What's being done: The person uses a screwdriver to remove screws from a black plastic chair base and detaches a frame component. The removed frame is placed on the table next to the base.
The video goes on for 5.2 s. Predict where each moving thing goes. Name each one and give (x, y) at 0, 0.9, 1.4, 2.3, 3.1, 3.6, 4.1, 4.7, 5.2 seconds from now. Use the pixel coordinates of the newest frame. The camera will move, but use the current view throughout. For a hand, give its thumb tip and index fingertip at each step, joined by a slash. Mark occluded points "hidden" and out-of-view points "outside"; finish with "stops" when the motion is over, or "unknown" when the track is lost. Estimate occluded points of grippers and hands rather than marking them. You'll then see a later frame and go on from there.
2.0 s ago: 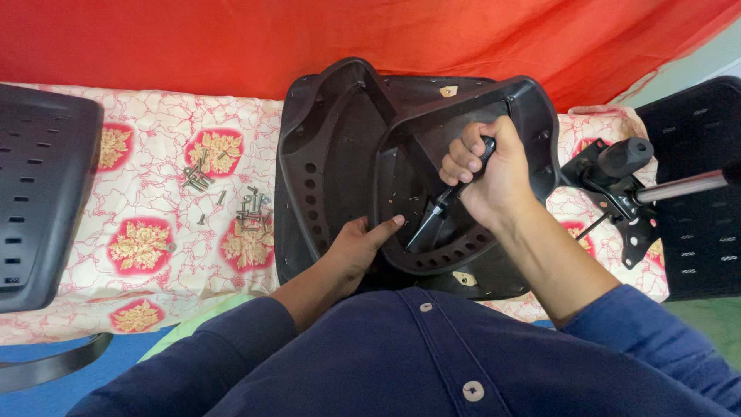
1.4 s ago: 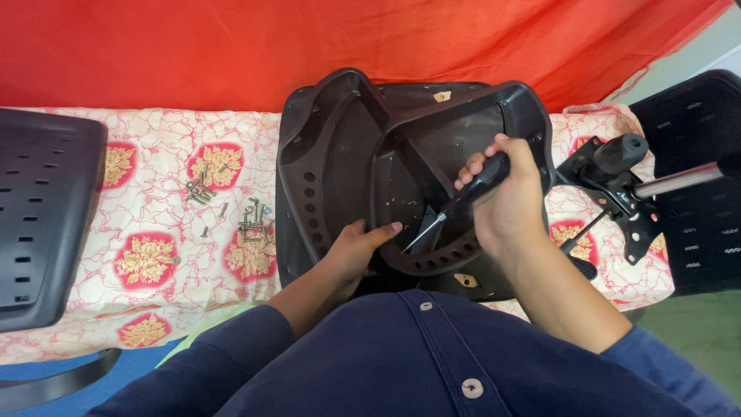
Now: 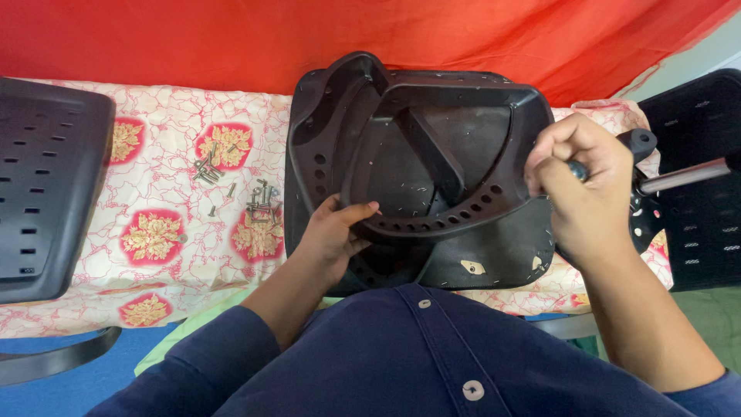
black-handled screwdriver: (571, 171) (464, 228) (433, 234) (471, 149) (443, 164) (424, 154) (447, 187) (463, 217) (456, 216)
black plastic armrest frame: (435, 158) (453, 153) (450, 162) (425, 161) (419, 150) (418, 145) (421, 155) (428, 159) (425, 152)
left hand: (373, 205)/(364, 198) (353, 162)/(354, 167) (332, 158)/(352, 164) (277, 157)/(315, 181) (286, 156)/(323, 180) (282, 156)/(322, 179) (323, 168)/(330, 176) (344, 196)/(365, 206) (355, 202)/(373, 208)
right hand: (543, 162)/(540, 158) (439, 250)/(437, 211) (409, 259)/(413, 221) (484, 124)/(484, 129) (444, 146)/(446, 149) (497, 114)/(468, 140) (516, 154)/(490, 177) (525, 195)/(508, 214) (504, 204)/(489, 216)

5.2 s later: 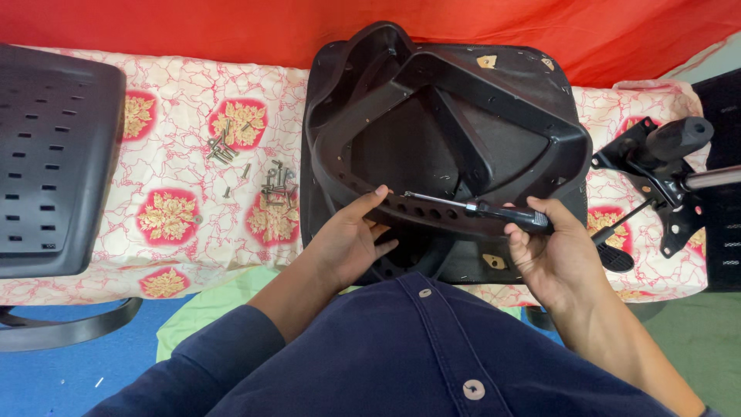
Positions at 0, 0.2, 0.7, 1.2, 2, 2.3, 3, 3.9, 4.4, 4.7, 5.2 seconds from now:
right hand: (535, 199)/(517, 211) (536, 201)/(519, 212) (534, 202)/(522, 212) (535, 206)/(522, 214) (551, 182)/(543, 183) (547, 178)/(539, 181) (538, 180)/(528, 186) (542, 175)/(543, 175) (500, 186)/(511, 185) (494, 193)/(508, 191) (484, 226)/(500, 217)

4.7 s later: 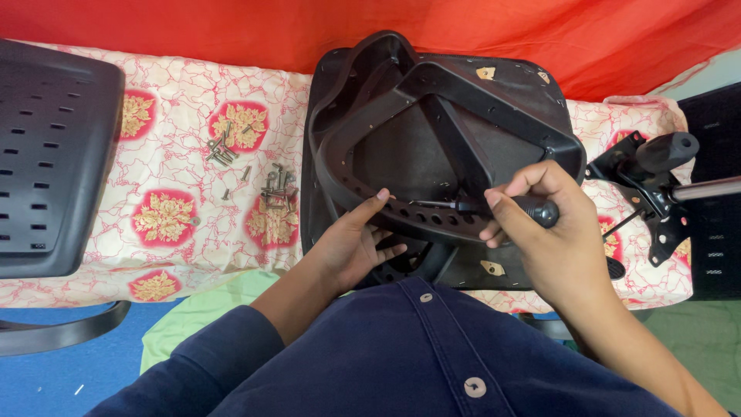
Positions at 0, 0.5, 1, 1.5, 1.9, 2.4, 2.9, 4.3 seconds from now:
black-handled screwdriver: (478, 206) (480, 220) (480, 238) (474, 238) (473, 240) (487, 227) (486, 189) (476, 169)
left hand: (382, 192)/(396, 204) (386, 201)/(385, 199) (393, 250)/(387, 187) (396, 241)/(404, 199) (395, 239)/(405, 207) (394, 239)/(400, 208) (397, 237)/(399, 211) (396, 242)/(394, 214)
right hand: (495, 198)/(509, 195) (486, 230)/(502, 221) (486, 256)/(502, 250) (479, 257)/(495, 251) (478, 259)/(492, 253) (508, 229)/(516, 224) (512, 179)/(522, 163) (497, 141)/(502, 132)

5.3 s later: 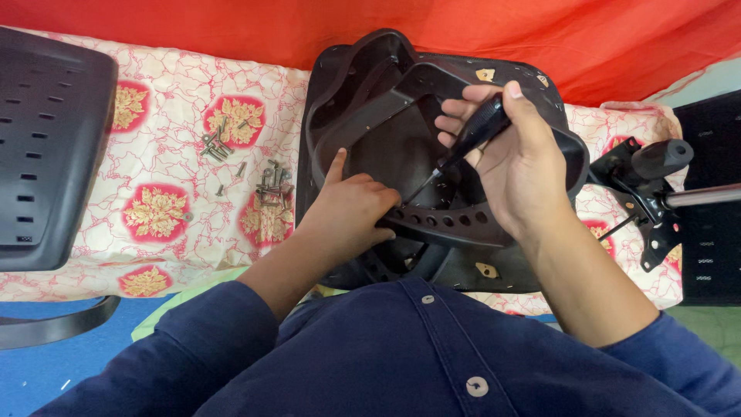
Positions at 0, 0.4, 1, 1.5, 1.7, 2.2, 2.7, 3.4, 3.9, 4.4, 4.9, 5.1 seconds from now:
black-handled screwdriver: (456, 153) (459, 164) (444, 158) (442, 164) (441, 166) (438, 157) (441, 159) (445, 163) (448, 159) (454, 156) (449, 170) (446, 172)
left hand: (386, 239)/(389, 209) (376, 237)/(375, 194) (383, 241)/(360, 199) (386, 241)/(366, 196) (388, 241)/(366, 196) (383, 240)/(365, 196) (383, 239)/(363, 196) (384, 239)/(366, 194) (384, 239)/(366, 194) (384, 240)/(365, 196) stops
right hand: (517, 91)/(472, 98) (501, 95)/(490, 120) (475, 103)/(457, 119) (481, 112)/(440, 130) (457, 121)/(454, 136) (474, 99)/(439, 113) (460, 98)/(440, 113) (462, 91)/(467, 103) (486, 102)/(474, 114) (512, 87)/(469, 106) (468, 103)/(479, 124) (464, 95)/(470, 126)

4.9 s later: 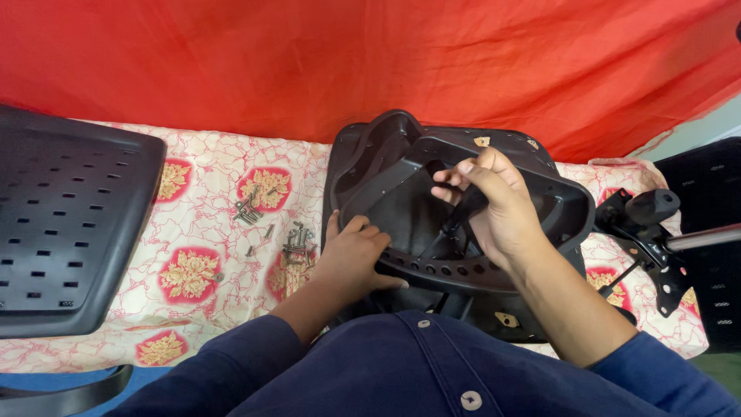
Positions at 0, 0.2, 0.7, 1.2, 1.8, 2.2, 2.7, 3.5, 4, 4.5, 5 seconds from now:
black-handled screwdriver: (455, 218) (453, 220) (449, 211) (453, 217) (450, 208) (449, 210) (449, 209) (456, 205) (451, 212) (437, 211) (454, 208)
right hand: (467, 162)/(477, 179) (463, 156)/(471, 181) (478, 158)/(452, 169) (463, 165)/(459, 176) (487, 151)/(459, 163) (462, 168)/(479, 180) (457, 151)/(443, 162) (483, 151)/(466, 171) (468, 155)/(475, 177) (452, 162)/(439, 184) (457, 162)/(455, 177)

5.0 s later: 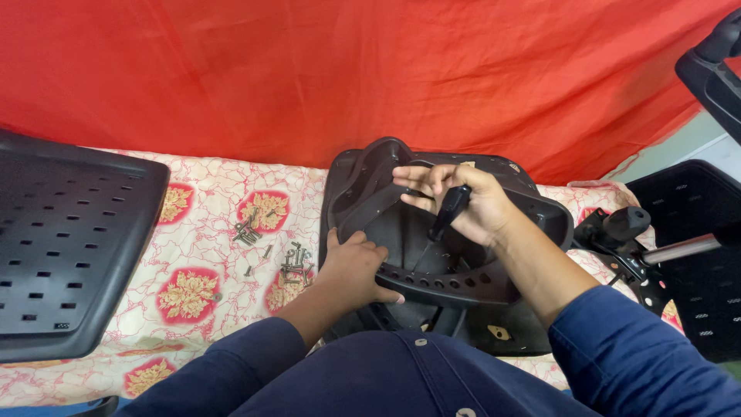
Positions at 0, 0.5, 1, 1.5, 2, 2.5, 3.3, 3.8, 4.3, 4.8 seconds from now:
black-handled screwdriver: (442, 222) (442, 232) (438, 223) (437, 224) (457, 241) (462, 252) (505, 243) (492, 253) (482, 248) (497, 242)
left hand: (397, 306)/(376, 267) (397, 308)/(375, 268) (396, 307)/(376, 266) (396, 307)/(374, 267) (395, 308)/(373, 268) (397, 307)/(375, 267) (396, 306)/(375, 266) (394, 312)/(392, 274) (396, 313)/(393, 274) (408, 319)/(389, 283)
right hand: (444, 179)/(442, 193) (468, 168)/(462, 197) (457, 168)/(447, 187) (445, 171)/(443, 198) (497, 178)/(481, 208) (515, 208)/(490, 222) (534, 224)/(536, 226) (515, 244)/(518, 240) (500, 243)/(508, 235) (561, 223)/(547, 244)

